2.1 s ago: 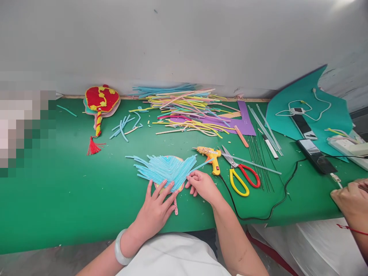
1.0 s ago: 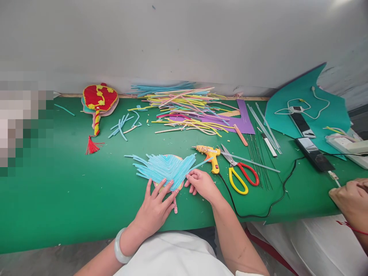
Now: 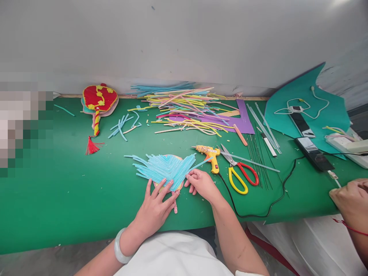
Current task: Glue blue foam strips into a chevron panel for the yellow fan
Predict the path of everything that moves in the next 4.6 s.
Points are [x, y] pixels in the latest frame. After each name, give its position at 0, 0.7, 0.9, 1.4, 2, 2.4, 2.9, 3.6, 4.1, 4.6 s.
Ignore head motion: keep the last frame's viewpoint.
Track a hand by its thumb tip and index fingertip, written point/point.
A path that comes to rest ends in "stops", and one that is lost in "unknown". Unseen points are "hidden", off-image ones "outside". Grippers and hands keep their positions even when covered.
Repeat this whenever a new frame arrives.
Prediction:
shorter blue fuzzy strip: [187, 176] [187, 177] [188, 177] [185, 188] [177, 197] [177, 196] [173, 195] [169, 197] [144, 173] [110, 133]
left hand: [172, 202]/[180, 193] [171, 202]/[179, 193] [164, 200]/[170, 196] [165, 200]/[170, 196] [159, 201]/[160, 199] [160, 204]/[160, 202] [155, 196]/[153, 199] [155, 183]/[152, 189] [137, 170]/[136, 173] [105, 126]/[98, 128]
right hand: [185, 176]/[187, 179] [184, 175]/[187, 179] [186, 175]/[190, 179] [177, 193]/[177, 194] [177, 195]/[177, 196] [176, 195]/[176, 195] [173, 192]/[176, 202] [167, 193]/[173, 202] [181, 183]/[179, 190] [194, 181]/[190, 186]

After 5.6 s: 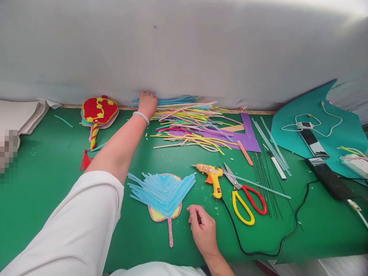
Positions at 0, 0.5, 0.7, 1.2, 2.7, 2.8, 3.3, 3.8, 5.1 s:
long blue fuzzy strip: hidden [149, 85] [153, 103] [144, 175] [171, 234] [171, 234] [167, 242] [166, 248] [163, 257]
left hand: [154, 102]/[156, 99] [137, 90]/[139, 89] [128, 122]/[131, 123] [122, 225]/[124, 218] [163, 236]/[166, 238] [163, 236]/[165, 236] [162, 237]/[163, 243] [162, 241]/[163, 248] [162, 243]/[159, 246]
right hand: [192, 209]/[187, 213] [193, 210]/[188, 212] [185, 226]/[177, 220] [178, 241]/[170, 232] [175, 236]/[172, 237] [174, 235]/[171, 237] [171, 242]/[171, 254] [167, 248]/[168, 259] [172, 244]/[175, 238]

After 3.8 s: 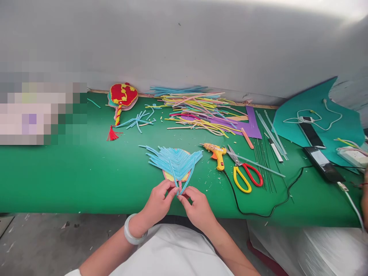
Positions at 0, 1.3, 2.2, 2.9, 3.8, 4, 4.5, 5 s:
long blue fuzzy strip: [179, 194] [177, 199] [180, 180] [180, 178] [180, 180] [182, 177] [182, 177] [180, 179]
left hand: [177, 187]/[177, 194] [176, 190]/[173, 195] [177, 173]/[171, 178] [161, 168]/[155, 170] [156, 173]/[156, 162] [178, 189]/[184, 178] [179, 194]/[180, 179] [166, 173]/[174, 171]
right hand: [179, 196]/[180, 202] [185, 187]/[186, 190] [186, 169]/[190, 176] [186, 170]/[191, 173] stops

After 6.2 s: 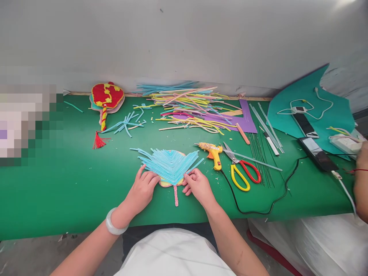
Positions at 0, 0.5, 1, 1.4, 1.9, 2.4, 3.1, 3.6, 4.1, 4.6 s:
long blue fuzzy strip: [175, 184] [174, 184] [177, 182] [177, 182] [177, 182] [178, 182] [178, 184] [139, 173] [111, 169] [111, 169]
yellow fan with pink handle: [167, 184] [167, 184] [167, 184] [167, 184] [167, 184] [167, 184] [167, 184] [167, 184] [167, 184] [177, 181]
left hand: [151, 181]/[161, 181] [151, 180]/[160, 178] [173, 198]/[178, 185] [173, 200]/[178, 185] [172, 199]/[178, 186] [172, 198]/[178, 185] [169, 197]/[178, 187] [133, 179]/[140, 169] [135, 174]/[130, 159] [174, 180]/[171, 162]
right hand: [182, 173]/[187, 177] [182, 173]/[187, 177] [182, 173]/[187, 177] [182, 173]/[187, 177] [183, 173]/[187, 177] [184, 171]/[187, 176] [185, 173]/[187, 179] [214, 159]/[215, 160] [215, 156]/[220, 154] [189, 165]/[187, 164]

